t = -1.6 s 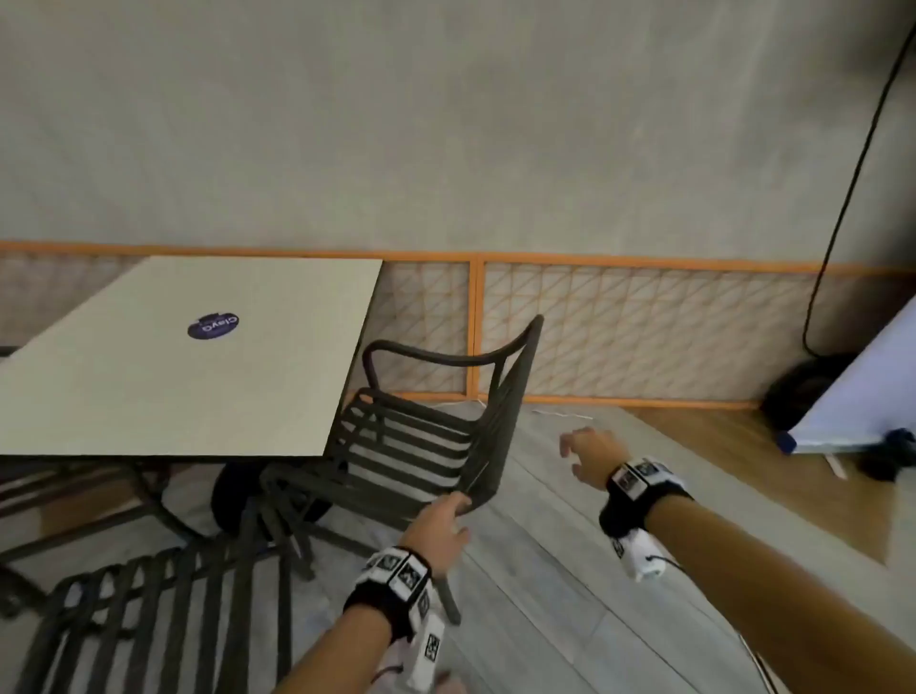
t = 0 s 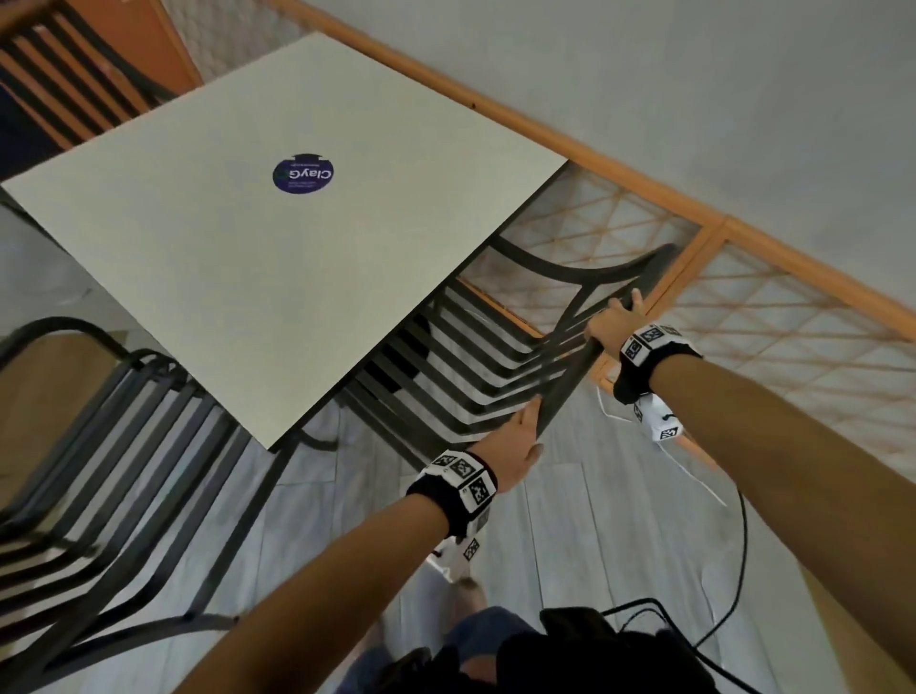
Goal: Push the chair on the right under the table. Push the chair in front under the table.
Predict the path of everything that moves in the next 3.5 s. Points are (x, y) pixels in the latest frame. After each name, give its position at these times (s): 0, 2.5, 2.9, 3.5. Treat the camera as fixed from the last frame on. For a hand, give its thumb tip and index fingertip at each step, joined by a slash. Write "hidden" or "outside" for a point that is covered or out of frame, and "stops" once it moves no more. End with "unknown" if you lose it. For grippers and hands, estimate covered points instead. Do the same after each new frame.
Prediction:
dark slatted armchair: (501, 358) (314, 423) stops
dark slatted armchair: (122, 501) (102, 501) (79, 508) (134, 454)
left hand: (541, 442)/(537, 390) outside outside outside

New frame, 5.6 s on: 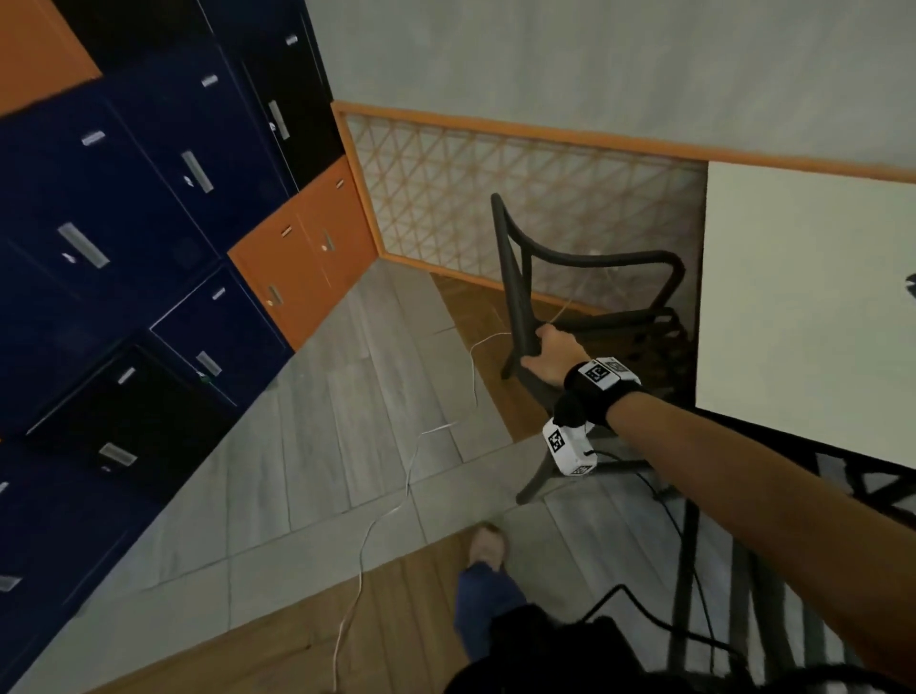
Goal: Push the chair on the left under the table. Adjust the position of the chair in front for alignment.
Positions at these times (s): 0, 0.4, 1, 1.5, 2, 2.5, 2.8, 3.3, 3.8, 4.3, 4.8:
dark slatted armchair: hidden (579, 317) (570, 287) (605, 270) (636, 270) (616, 279) (615, 280) (615, 279) (619, 278) (620, 271) (620, 271)

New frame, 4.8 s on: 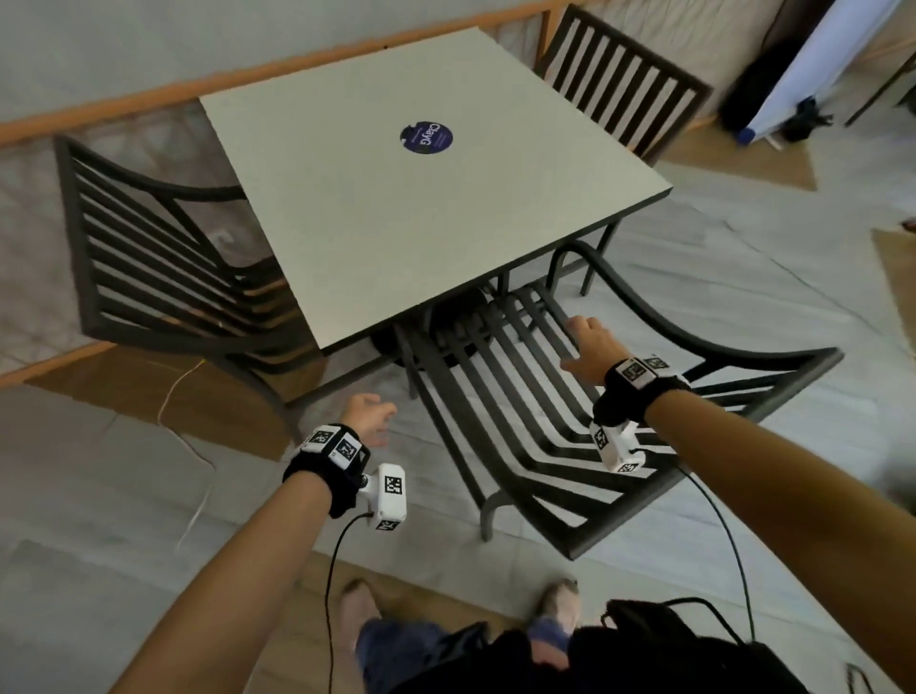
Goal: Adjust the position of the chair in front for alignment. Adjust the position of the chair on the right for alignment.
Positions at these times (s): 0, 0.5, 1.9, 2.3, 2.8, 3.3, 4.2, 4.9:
dark slatted armchair: (615, 103) (615, 103) (615, 103) (615, 103) (615, 103) (615, 103) (589, 146) (597, 141)
dark slatted armchair: (561, 422) (563, 424) (553, 439) (542, 405) stops
left hand: (391, 410)/(384, 401) (480, 427)/(469, 441) (482, 418)/(451, 430) (568, 339)/(552, 333) (750, 211)/(741, 199) (754, 137)/(742, 130) (662, 161)/(646, 153) (669, 158)/(659, 158)
right hand: (559, 364)/(568, 327) (648, 348)/(654, 324) (652, 326)/(657, 318) (693, 292)/(695, 285) (807, 183)/(793, 170) (792, 97)/(778, 82) (672, 87)/(665, 76) (688, 96)/(687, 88)

